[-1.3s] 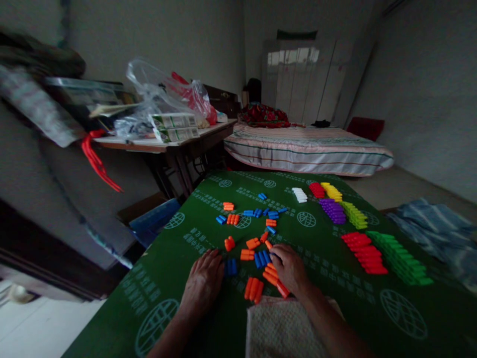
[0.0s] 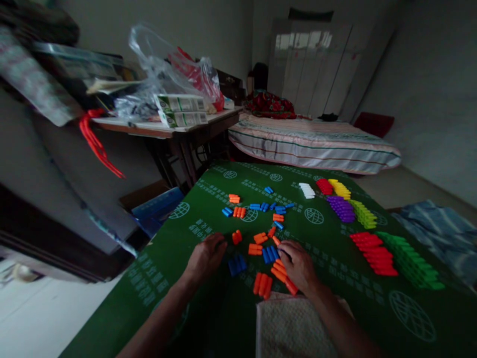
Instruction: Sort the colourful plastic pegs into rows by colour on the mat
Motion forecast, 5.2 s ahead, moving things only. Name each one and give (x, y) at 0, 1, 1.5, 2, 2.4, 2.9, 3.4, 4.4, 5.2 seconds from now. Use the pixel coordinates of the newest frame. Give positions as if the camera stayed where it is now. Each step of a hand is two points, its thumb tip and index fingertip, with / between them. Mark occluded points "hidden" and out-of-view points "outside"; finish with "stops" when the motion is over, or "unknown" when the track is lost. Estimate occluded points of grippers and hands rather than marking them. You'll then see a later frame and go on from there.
blue plastic peg block: (280, 210) (277, 211) (311, 209) (312, 203) (312, 204) (311, 200) stops
blue plastic peg: (272, 207) (272, 207) (272, 207) (272, 207) (272, 207) (272, 207) (277, 208) (315, 208) (313, 205)
left hand: (224, 244)/(226, 240) (224, 210)/(224, 210) stops
right hand: (283, 251)/(275, 250) (283, 214)/(275, 213) (314, 214)/(305, 209) (318, 209)/(306, 202) (318, 209)/(306, 202) (284, 210)/(277, 204) (285, 209)/(275, 208) (316, 212)/(316, 201) (288, 207)/(286, 206)

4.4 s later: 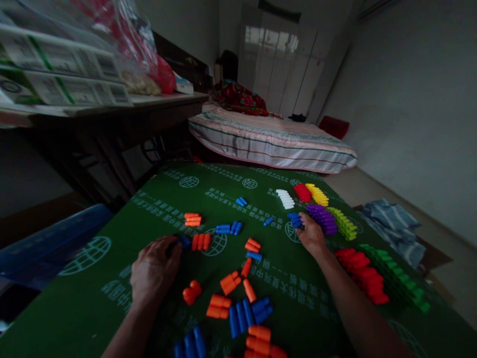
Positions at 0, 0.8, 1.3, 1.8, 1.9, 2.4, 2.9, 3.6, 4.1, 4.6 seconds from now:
blue plastic peg: (268, 221) (267, 223) (292, 240) (300, 238) (301, 238) (300, 228) (299, 226) stops
right hand: (298, 228)/(298, 214) (268, 228)/(265, 225) (301, 246)/(290, 237) (307, 241)/(299, 233) (304, 241)/(299, 232) (299, 231)/(306, 215) (296, 228)/(304, 214) (297, 224)/(302, 213) (294, 223)/(299, 212) (292, 222)/(291, 215)

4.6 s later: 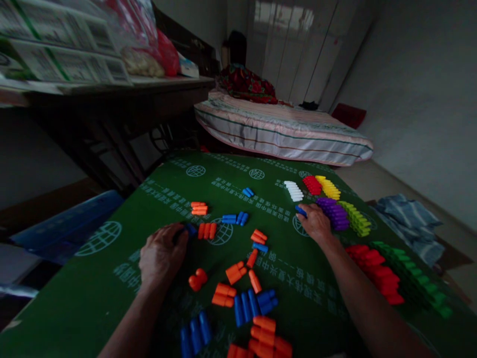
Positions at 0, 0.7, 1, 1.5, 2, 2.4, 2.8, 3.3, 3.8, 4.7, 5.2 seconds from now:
blue plastic peg: (260, 248) (260, 248) (256, 245) (304, 246) (314, 227) (313, 224) (311, 222) (311, 223) (311, 222) (310, 226) (310, 226)
blue double peg: (247, 192) (247, 192) (247, 192) (247, 192) (247, 192) (247, 192) (247, 192) (247, 192) (247, 192) (244, 191) (269, 215)
right hand: (299, 215)/(298, 207) (275, 237)/(270, 233) (268, 253)/(258, 252) (302, 251)/(299, 247) (306, 231)/(309, 228) (308, 228)/(313, 217) (306, 226)/(308, 216) (304, 225)/(307, 215) (304, 225)/(308, 214) (243, 196)/(242, 191) (270, 233)/(264, 238)

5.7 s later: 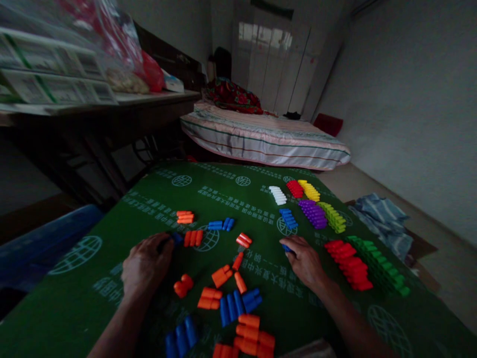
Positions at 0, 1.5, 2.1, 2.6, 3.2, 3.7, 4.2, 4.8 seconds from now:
blue double peg: (287, 248) (297, 233) (297, 235) (297, 235) (297, 235) hidden hidden hidden
blue double peg: (228, 224) (228, 224) (228, 224) (238, 225) (243, 221) (290, 213) stops
right hand: (290, 253)/(278, 243) (298, 236)/(303, 222) (247, 233)/(248, 226) (245, 228)/(234, 227) (241, 225)/(243, 223) (289, 216)/(290, 212) stops

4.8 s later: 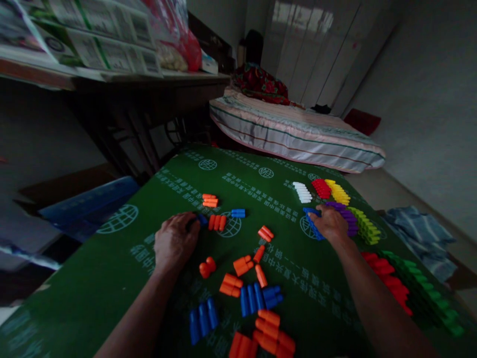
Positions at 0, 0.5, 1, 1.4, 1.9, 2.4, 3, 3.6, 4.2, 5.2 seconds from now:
blue double peg: (238, 213) (238, 214) (237, 224) (242, 228) (318, 220) (316, 217) stops
blue double peg: (202, 220) (202, 220) (202, 220) (202, 220) (202, 220) (202, 220) (202, 220) (202, 220) (202, 224) (323, 229)
right hand: (311, 212)/(315, 209) (243, 219)/(236, 214) (242, 228)/(235, 226) (245, 234)/(243, 231) (313, 221)/(316, 216) (313, 221)/(319, 213) (313, 218)/(319, 214) (257, 227)/(254, 219) (209, 229)/(202, 226) (317, 232)/(325, 222)

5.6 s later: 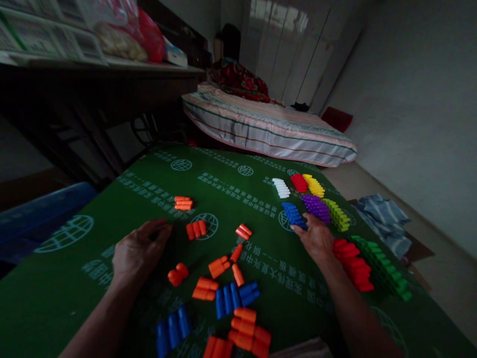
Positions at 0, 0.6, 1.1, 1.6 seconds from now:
right hand: (295, 225)/(303, 216) (297, 223)/(307, 214) (295, 247)/(293, 242) (284, 318)/(274, 302)

